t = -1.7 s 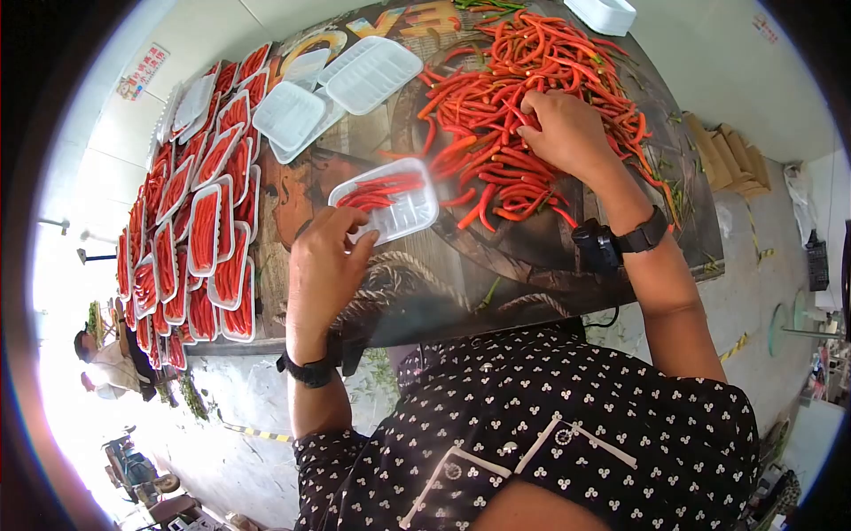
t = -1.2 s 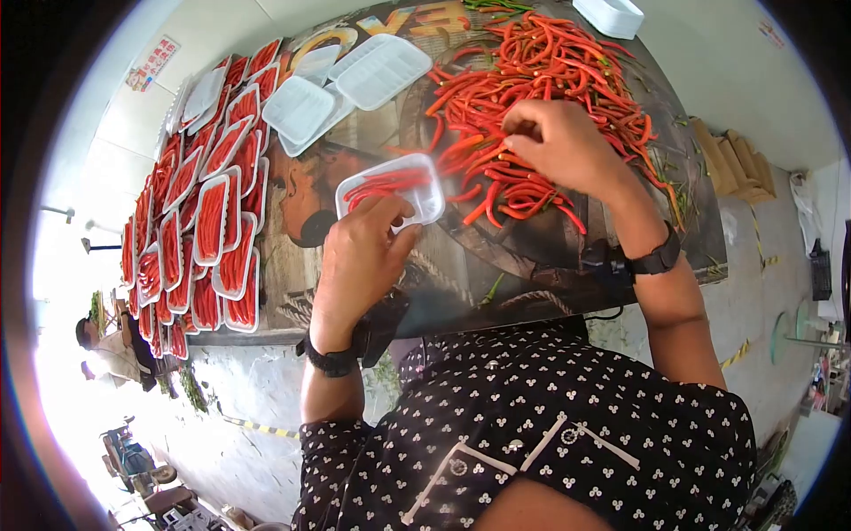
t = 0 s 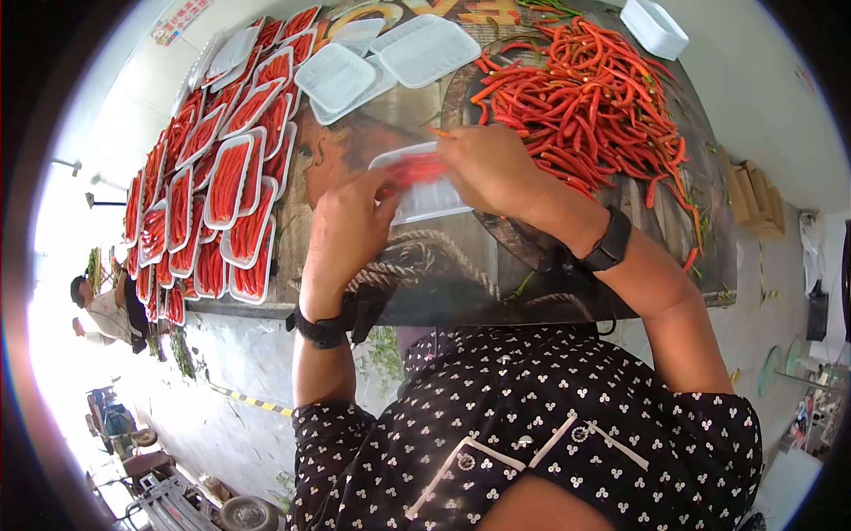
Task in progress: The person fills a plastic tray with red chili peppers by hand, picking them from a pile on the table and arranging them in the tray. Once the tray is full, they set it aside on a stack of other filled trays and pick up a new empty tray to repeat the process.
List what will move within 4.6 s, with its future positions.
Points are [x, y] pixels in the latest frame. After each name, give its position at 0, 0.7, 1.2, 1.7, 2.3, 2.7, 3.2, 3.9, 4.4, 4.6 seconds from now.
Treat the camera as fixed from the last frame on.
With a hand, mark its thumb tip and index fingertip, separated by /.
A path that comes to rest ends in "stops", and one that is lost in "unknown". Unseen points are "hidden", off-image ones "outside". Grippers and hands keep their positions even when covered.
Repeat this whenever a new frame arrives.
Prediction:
red chili pepper: hidden hidden hidden hidden [580, 144] [548, 143] [390, 158] [379, 185] [394, 185] [388, 184]
red chili pepper: hidden hidden hidden hidden hidden [598, 135] [494, 147] [428, 169] [438, 167] [438, 167]
left hand: [395, 199]/[393, 183] [411, 209]/[409, 192] [511, 187]/[514, 173] [547, 187]/[555, 172] [566, 149]/[564, 132] [525, 154]/[528, 151] [358, 179]/[364, 173] [356, 205]/[358, 198] [360, 200]/[368, 186] [353, 201]/[361, 189]
right hand: [454, 166]/[458, 160] [574, 127]/[579, 121] [579, 142]/[582, 130] [601, 132]/[598, 119] [613, 125]/[609, 112] [602, 129]/[600, 114] [523, 160]/[515, 145] [449, 174]/[444, 152] [549, 129]/[549, 116] [511, 166]/[511, 155]

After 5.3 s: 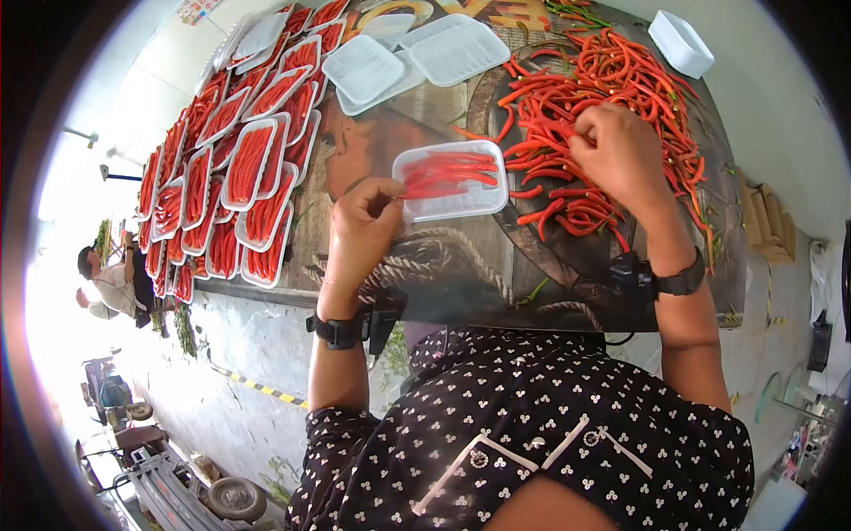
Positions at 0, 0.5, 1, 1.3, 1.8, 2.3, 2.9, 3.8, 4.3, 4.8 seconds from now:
red chili pepper: hidden hidden hidden hidden hidden [553, 135] [543, 165] [443, 182] [451, 182] [471, 183]
left hand: [396, 202]/[403, 194] [415, 205]/[417, 190] [419, 199]/[420, 187] [414, 194]/[418, 183] [416, 199]/[418, 188] [415, 196]/[419, 188] [416, 194]/[419, 187] [412, 191]/[416, 183] [414, 190]/[420, 180] [435, 189]/[444, 170]
right hand: [578, 136]/[587, 134] [663, 157]/[672, 157] [632, 145]/[641, 145] [589, 124]/[594, 124] [545, 130]/[555, 132] [574, 131]/[575, 130] [565, 175]/[566, 171] [482, 187]/[482, 183] [478, 181]/[480, 175] [652, 191]/[642, 178]

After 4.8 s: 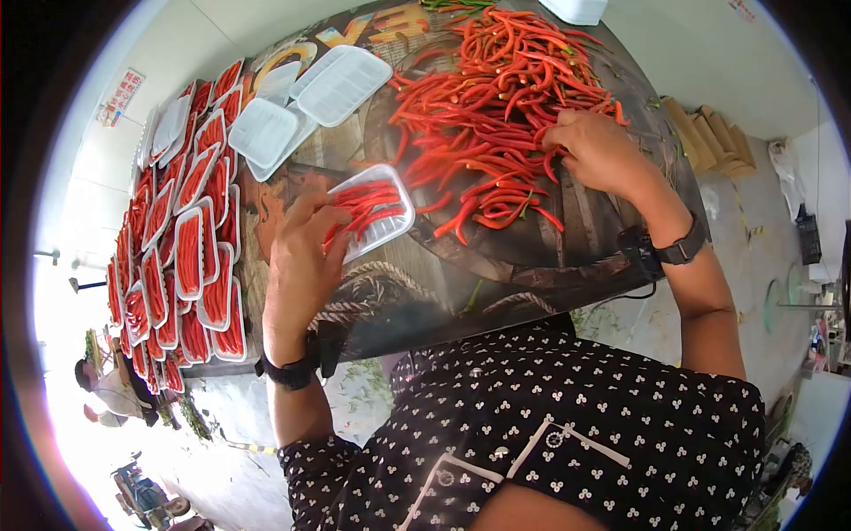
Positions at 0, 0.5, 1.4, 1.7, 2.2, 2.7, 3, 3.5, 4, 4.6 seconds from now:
red chili pepper: hidden [510, 143] [402, 149] [351, 226] [348, 227] [348, 228] hidden hidden hidden hidden
red chili pepper: hidden [552, 145] [531, 157] [426, 201] [366, 225] [360, 228] [359, 225] [355, 225] [355, 220] [365, 221]
left hand: [342, 232]/[342, 213] [485, 150]/[491, 137] [386, 159]/[384, 149] [326, 248]/[322, 246] [334, 251]/[326, 246] [328, 260]/[323, 250] [334, 252]/[330, 239] [340, 248]/[338, 241] [354, 240]/[338, 235] [354, 244]/[342, 239]
right hand: [568, 155]/[553, 146] [564, 148]/[569, 139] [542, 160]/[545, 146] [446, 197]/[451, 186] [392, 223]/[400, 212] [394, 212]/[403, 206] [395, 211]/[402, 204] [386, 218]/[391, 218] [384, 222]/[389, 216] [524, 99]/[512, 93]

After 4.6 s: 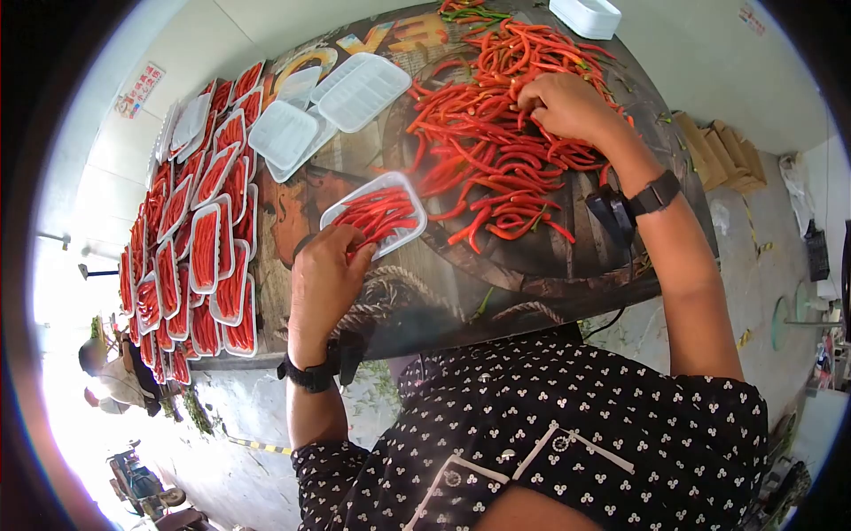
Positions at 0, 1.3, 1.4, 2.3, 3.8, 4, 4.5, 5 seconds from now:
red chili pepper: [523, 114] [438, 233] [418, 233] [369, 239] hidden hidden hidden hidden
red chili pepper: hidden hidden hidden [528, 90] [352, 207] [354, 207] [361, 205] [372, 201]
left hand: [370, 248]/[358, 243] [420, 247]/[418, 231] [404, 245]/[399, 228] [324, 239]/[323, 226] [344, 225]/[340, 212] [343, 222]/[339, 212] [344, 222]/[343, 214] [353, 236]/[348, 222]
right hand: [539, 112]/[527, 106] [454, 208]/[456, 207] [497, 151]/[496, 150] [563, 116]/[553, 110] [384, 186]/[392, 177] [382, 185]/[388, 181] [375, 189]/[377, 186] [497, 111]/[499, 108]

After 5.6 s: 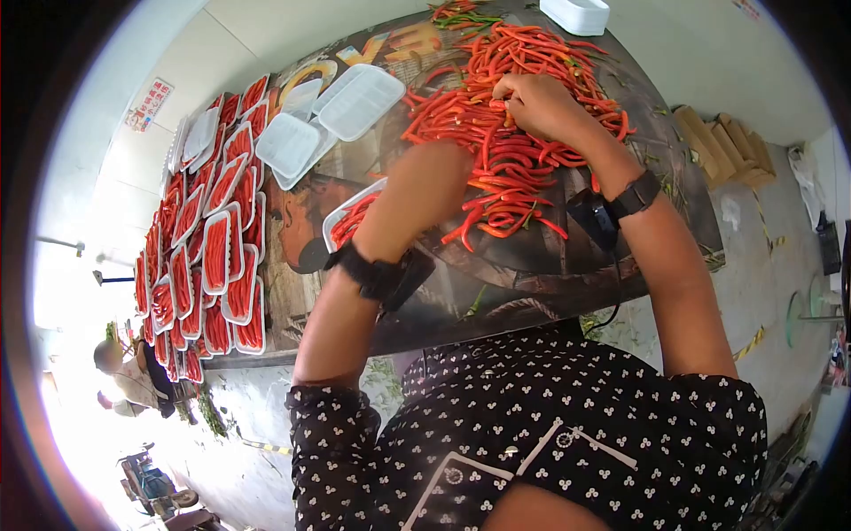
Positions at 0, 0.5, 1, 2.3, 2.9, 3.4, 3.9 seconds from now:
red chili pepper: hidden [499, 143] [488, 147] [357, 232] [363, 233] hidden hidden
red chili pepper: hidden hidden hidden [453, 130] [382, 197] [362, 222] [354, 228]
left hand: [463, 173]/[462, 169] [498, 157]/[473, 154] [477, 156]/[470, 147] [332, 250]/[333, 237] stops
right hand: [511, 97]/[500, 91] [515, 108]/[495, 93] [523, 107]/[510, 98] [471, 130]/[471, 124] [400, 189]/[393, 183] [394, 207]/[385, 205] [376, 215]/[374, 214]

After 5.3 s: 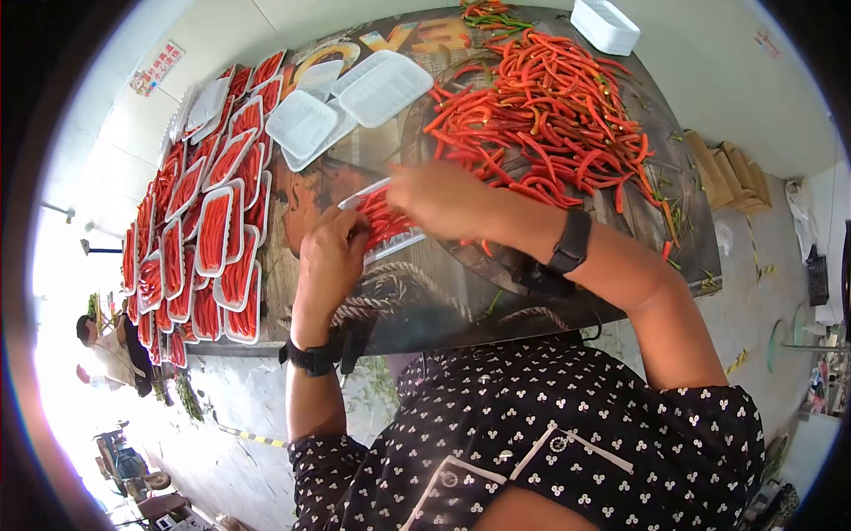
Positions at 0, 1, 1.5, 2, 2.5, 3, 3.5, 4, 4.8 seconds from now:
red chili pepper: hidden hidden hidden [493, 99] [439, 177] [378, 213] stops
left hand: [360, 233]/[362, 226] [385, 244]/[383, 228] [391, 243]/[389, 229] [395, 247]/[393, 232] [422, 210]/[420, 189] [361, 241]/[357, 226] [353, 252]/[351, 240] stops
right hand: [406, 207]/[406, 208] [514, 111]/[508, 104] [515, 108]/[513, 104] [521, 111]/[520, 108] [469, 170]/[468, 167] [515, 171]/[517, 163] [507, 133]/[508, 129] [533, 94]/[532, 90] [502, 153]/[499, 146]

